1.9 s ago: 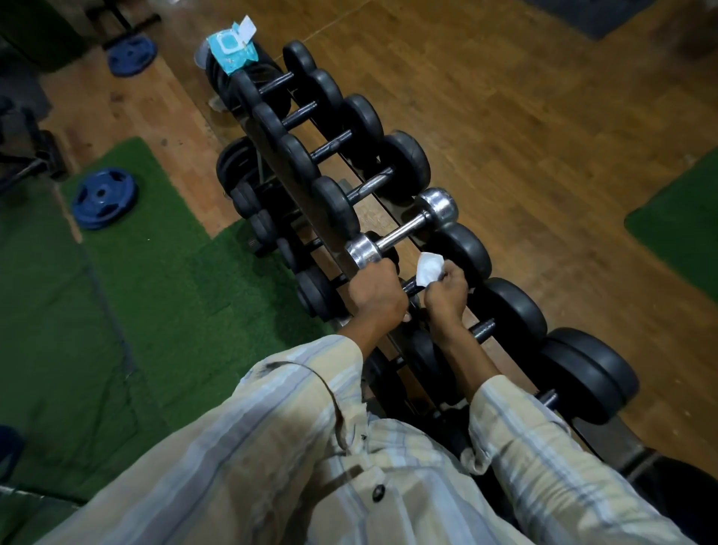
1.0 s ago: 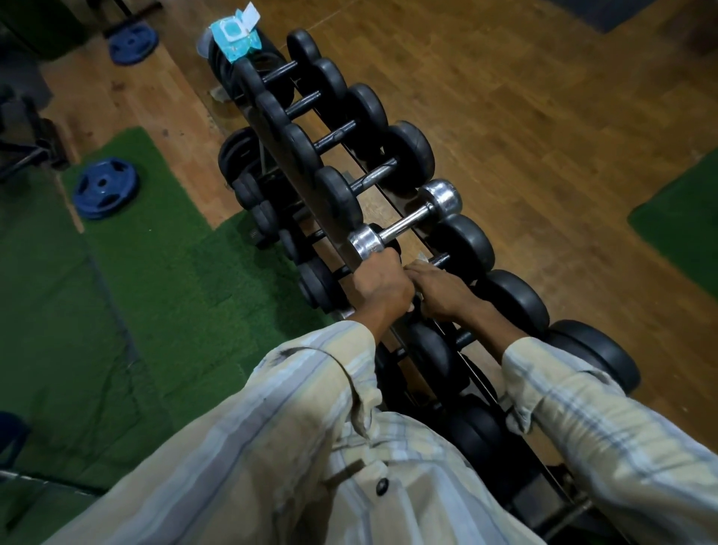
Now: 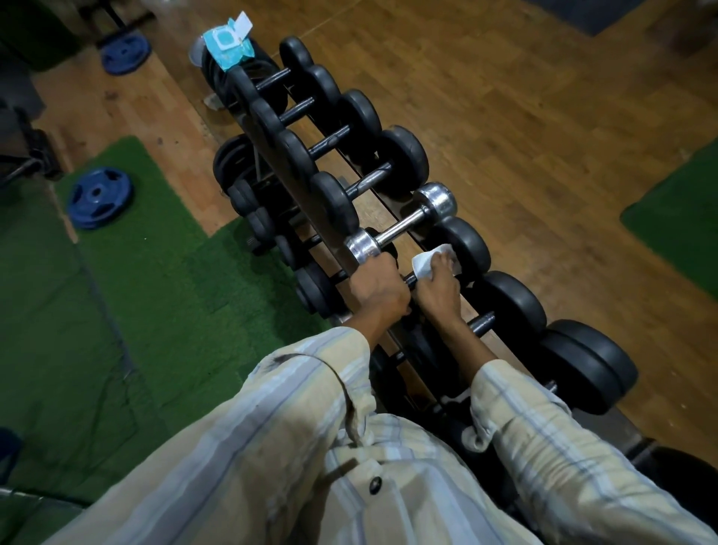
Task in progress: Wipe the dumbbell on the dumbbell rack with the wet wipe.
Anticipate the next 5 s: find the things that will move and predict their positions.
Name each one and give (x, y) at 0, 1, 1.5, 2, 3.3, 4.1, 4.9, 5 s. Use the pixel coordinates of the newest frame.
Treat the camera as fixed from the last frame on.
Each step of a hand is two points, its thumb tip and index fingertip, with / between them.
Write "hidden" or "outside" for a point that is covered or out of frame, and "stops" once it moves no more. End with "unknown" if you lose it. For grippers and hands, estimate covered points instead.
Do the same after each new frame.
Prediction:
white wet wipe: (431, 261) (411, 275) (428, 298) (444, 293) hidden (456, 350) (451, 335) (451, 334)
left hand: (400, 297)/(393, 276) (404, 310)/(386, 285) (391, 303)/(372, 266) (456, 350)/(388, 274) (442, 371)/(388, 295) (446, 374)/(397, 300) (446, 376)/(393, 298) (450, 379)/(395, 300)
right hand: (427, 280)/(438, 253) (422, 272)/(411, 269) (438, 293)/(435, 288) (457, 296)/(451, 289) (447, 370)/(441, 318) (458, 378)/(467, 341) (494, 318)/(456, 336) (497, 313)/(457, 330)

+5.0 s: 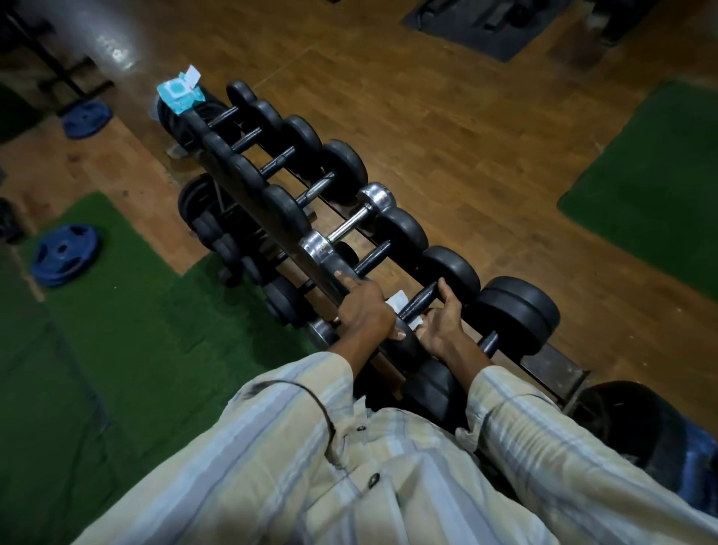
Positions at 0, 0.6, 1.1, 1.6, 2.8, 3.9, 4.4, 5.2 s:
white wet wipe: (399, 303) (434, 301) (425, 296) (423, 285) (425, 277) (417, 293) (423, 324) (428, 291)
right hand: (432, 275)/(407, 301) (453, 293)/(440, 293) (418, 304)/(433, 295) (428, 308)/(419, 288) (439, 319)/(419, 274) (433, 275)/(419, 283) (420, 328)/(418, 320) (425, 328)/(402, 298)

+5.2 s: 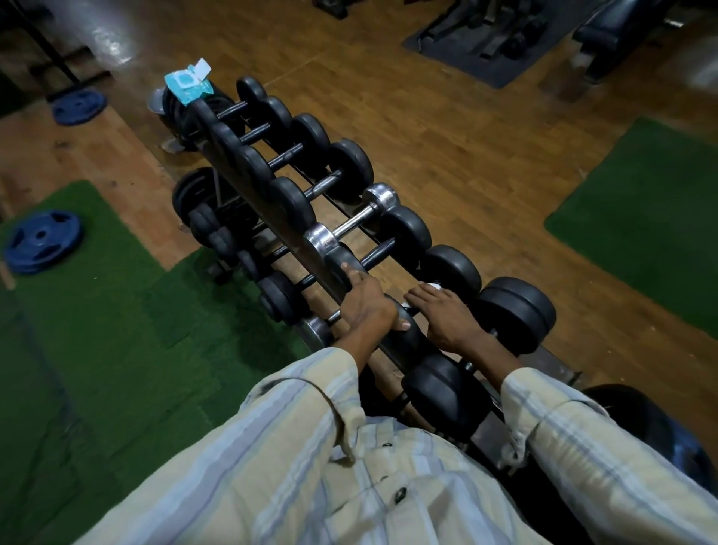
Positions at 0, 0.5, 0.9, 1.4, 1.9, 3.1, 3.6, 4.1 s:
white wet wipe: (432, 288) (433, 305) (464, 311) (476, 334) (461, 356) (472, 364) (489, 375) (463, 348)
left hand: (407, 327)/(344, 264) (405, 329)/(392, 312) (453, 336)/(419, 312) (471, 389)/(431, 353) (476, 389)/(430, 359) (470, 386)/(431, 361) (465, 386)/(431, 357) (464, 386)/(432, 358)
right hand: (428, 324)/(406, 294) (444, 316)/(434, 301) (473, 310)/(466, 309) (486, 342)/(473, 330) (501, 395)/(455, 364) (505, 398)/(466, 375) (491, 385)/(493, 372) (514, 329)/(473, 351)

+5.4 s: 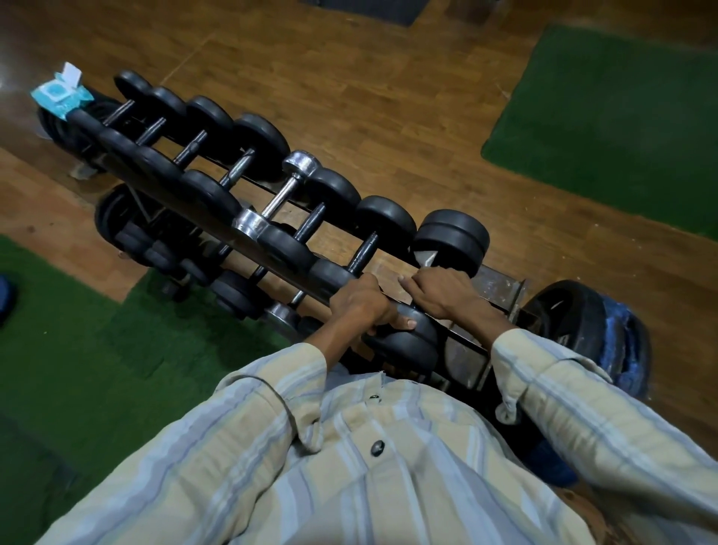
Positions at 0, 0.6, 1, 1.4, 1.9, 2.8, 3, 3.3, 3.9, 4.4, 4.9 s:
white wet wipe: (426, 260) (431, 266) (429, 281) (439, 266) (436, 282) (431, 310) (433, 310) (434, 301) (388, 367) (374, 413) (394, 429)
left hand: (415, 320)/(379, 306) (415, 321)/(377, 305) (415, 321)/(378, 302) (414, 320)/(377, 301) (415, 321)/(377, 301) (413, 321)/(377, 299) (411, 319)/(377, 297) (393, 322)/(369, 302) (369, 368)/(361, 359) (363, 405)/(359, 399) (375, 414)/(369, 418)
right hand: (400, 276)/(422, 295) (431, 286)/(421, 267) (430, 295)/(414, 291) (424, 281)/(429, 261) (433, 249)/(437, 267) (431, 322)/(431, 321) (440, 315)/(443, 316) (448, 301)/(442, 299) (408, 371)/(404, 364) (376, 412)/(389, 404) (399, 431)/(402, 429)

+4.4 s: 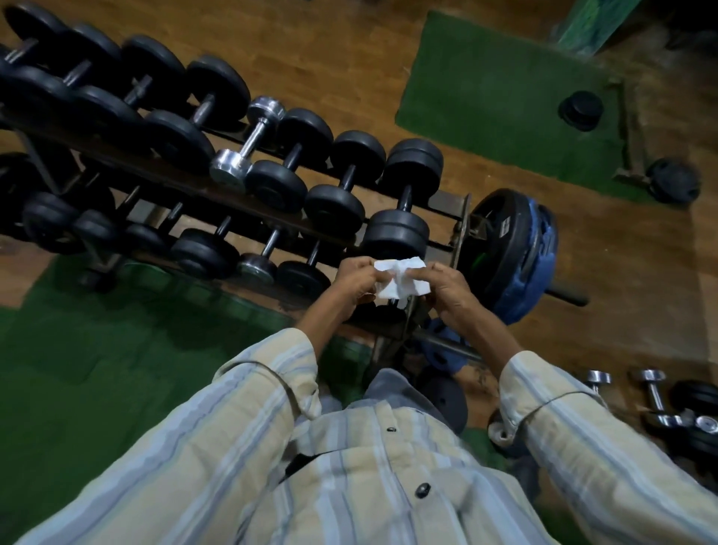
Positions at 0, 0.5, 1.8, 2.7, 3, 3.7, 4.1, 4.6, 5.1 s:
white wet wipe: (401, 280) (398, 316) (396, 299) (390, 302) (382, 302) (394, 301) (390, 297) (385, 292) (397, 296)
left hand: (390, 278)/(386, 274) (380, 309)/(379, 310) (371, 303)/(366, 304) (364, 284)/(358, 283) stops
right hand: (407, 273)/(409, 273) (402, 317)/(402, 317) (393, 286)/(394, 295) (395, 307)/(396, 315) (390, 312)/(384, 304) (393, 323)/(397, 308) (382, 311)/(394, 300) (396, 289)/(396, 291) (392, 298)/(396, 302)

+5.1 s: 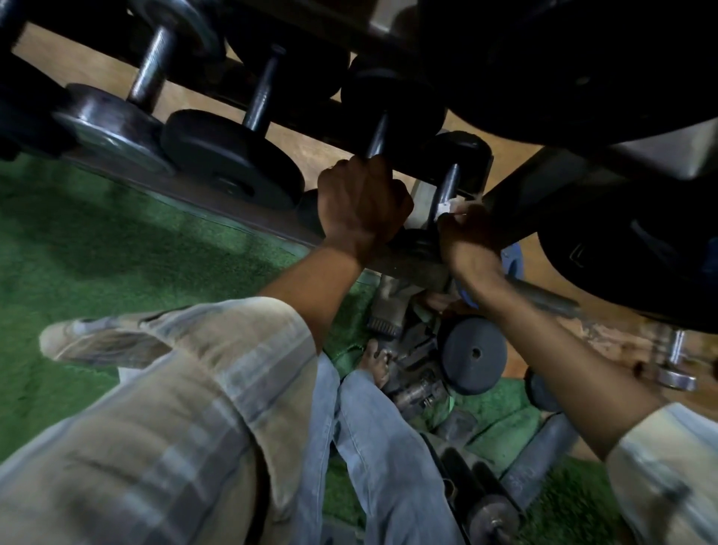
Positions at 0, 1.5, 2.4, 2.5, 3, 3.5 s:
white wet wipe: (451, 208) (459, 175) (454, 201) (443, 191) (438, 204) (434, 215)
right hand: (441, 213)/(446, 219) (422, 174)/(440, 178) (430, 225)/(440, 207) (417, 224)/(430, 203) (397, 207)/(424, 219) (449, 227)/(431, 204)

